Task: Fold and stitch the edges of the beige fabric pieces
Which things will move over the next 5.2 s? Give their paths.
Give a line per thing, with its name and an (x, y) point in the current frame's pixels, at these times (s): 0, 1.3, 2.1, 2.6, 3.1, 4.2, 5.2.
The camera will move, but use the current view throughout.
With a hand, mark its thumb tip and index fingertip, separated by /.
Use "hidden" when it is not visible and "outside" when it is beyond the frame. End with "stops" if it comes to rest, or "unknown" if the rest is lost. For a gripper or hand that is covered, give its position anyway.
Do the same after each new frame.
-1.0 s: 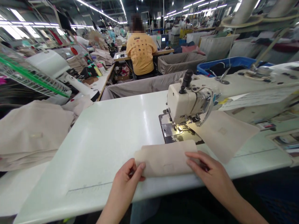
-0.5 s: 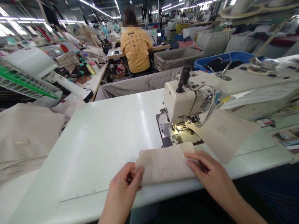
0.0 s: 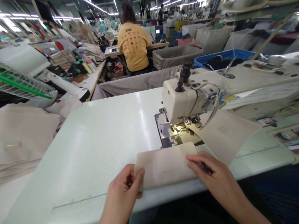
beige fabric piece: (167, 166) (169, 167) (170, 167) (170, 169) (170, 169) (166, 166) (165, 134)
dark thread snips: (205, 167) (205, 170) (206, 169) (206, 168) (206, 169) (202, 166) (179, 155)
left hand: (143, 170)/(138, 181) (143, 163)/(139, 175) (142, 163)/(139, 175) (141, 161)/(140, 171) (140, 161)/(140, 170) (140, 159)/(137, 153) (167, 125)/(169, 119)
right hand: (189, 162)/(186, 162) (191, 165)/(188, 167) (191, 165)/(189, 165) (190, 166)/(190, 165) (190, 166)/(190, 164) (192, 161)/(189, 163) (178, 154)/(176, 149)

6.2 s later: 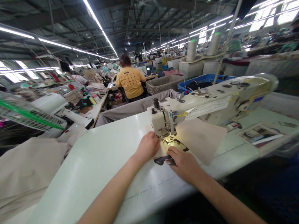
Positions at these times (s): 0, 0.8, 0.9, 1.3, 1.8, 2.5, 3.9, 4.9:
beige fabric piece: (159, 148) (151, 135) (150, 135) (150, 134) (146, 160) (143, 149) (142, 154) (147, 162)
dark thread snips: (170, 161) (169, 154) (169, 154) (171, 155) (176, 167) (169, 151) (178, 153) (181, 154)
left hand: (159, 143)/(160, 143) (159, 148)/(164, 146) (159, 148)/(164, 144) (159, 149)/(163, 143) (170, 169)/(173, 162) (164, 152)/(167, 150) (158, 157)/(162, 149) (131, 151)/(132, 141)
right hand: (169, 160)/(168, 158) (171, 154)/(165, 150) (171, 155)/(165, 151) (171, 156)/(167, 151) (175, 165)/(169, 160) (170, 150)/(167, 148) (178, 154)/(175, 151) (178, 152)/(176, 152)

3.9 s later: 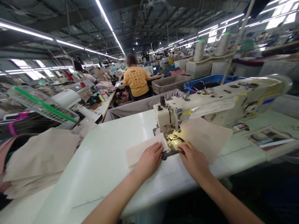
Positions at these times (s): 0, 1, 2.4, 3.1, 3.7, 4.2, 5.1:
beige fabric piece: (146, 149) (151, 157) (151, 166) (148, 154) (160, 143) (162, 142) (161, 146)
dark thread snips: (181, 151) (183, 152) (178, 171) (174, 164) (173, 160) (173, 158) (175, 163)
left hand: (161, 153)/(165, 146) (136, 146)/(137, 137) (167, 164)/(169, 154) (166, 162)/(171, 154) (163, 146)/(168, 140) (163, 142)/(168, 140) (163, 150)/(164, 144)
right hand: (180, 151)/(177, 149) (181, 150)/(179, 149) (177, 171)/(173, 164) (173, 163)/(169, 161) (176, 160)/(171, 157) (174, 156)/(171, 156) (176, 161)/(171, 162)

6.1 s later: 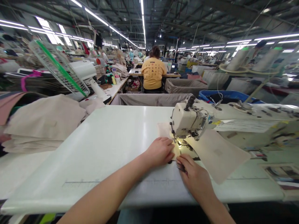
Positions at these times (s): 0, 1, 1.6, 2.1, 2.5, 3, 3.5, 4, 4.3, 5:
beige fabric piece: (171, 141) (169, 138) (170, 136) (167, 139) (167, 135) (166, 129) (162, 129) (155, 152) (155, 149) (163, 128)
dark thread snips: (181, 167) (179, 164) (179, 164) (179, 164) (178, 160) (178, 154) (179, 156) (181, 166) (181, 167) (180, 162)
left hand: (173, 154)/(172, 152) (174, 151)/(176, 148) (174, 151)/(176, 147) (174, 158)/(176, 157) (175, 157)/(177, 155) (172, 145)/(175, 145) (172, 149)/(174, 143) (177, 167)/(180, 164) (176, 168)/(179, 160) (167, 146)/(170, 139)
right hand: (182, 164)/(176, 161) (181, 163)/(177, 160) (180, 162)/(177, 161) (182, 162)/(177, 158) (181, 159)/(176, 155) (181, 155)/(174, 149) (181, 157)/(175, 150) (183, 167)/(177, 158) (183, 168)/(176, 159) (182, 162)/(177, 157)

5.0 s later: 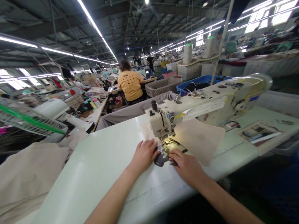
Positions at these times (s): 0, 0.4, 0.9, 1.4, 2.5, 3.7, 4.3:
beige fabric piece: (149, 136) (148, 134) (140, 158) (147, 163) (146, 160) (142, 147) (140, 149)
left hand: (158, 152)/(158, 144) (157, 151)/(158, 142) (158, 154)/(158, 157) (165, 158)/(167, 153) (168, 164)/(170, 161) (161, 148)/(164, 146) (160, 149)/(160, 143)
right hand: (174, 161)/(169, 158) (174, 161)/(169, 158) (173, 160)/(169, 158) (174, 165)/(169, 162) (174, 165)/(168, 160) (172, 157)/(166, 151) (173, 158)/(166, 152)

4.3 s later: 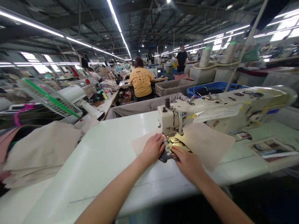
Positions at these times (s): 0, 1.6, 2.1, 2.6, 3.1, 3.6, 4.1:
beige fabric piece: (208, 144) (208, 144) (206, 139) (207, 138) (208, 139) (221, 150) (187, 169)
dark thread snips: (175, 156) (196, 161) (216, 166) (221, 161) (220, 166) (221, 158) (222, 152)
right hand: (177, 156)/(171, 150) (195, 159)/(190, 155) (211, 164)/(210, 166) (210, 156)/(214, 165) (212, 163)/(212, 166) (252, 157)/(243, 163) (218, 152)/(214, 149)

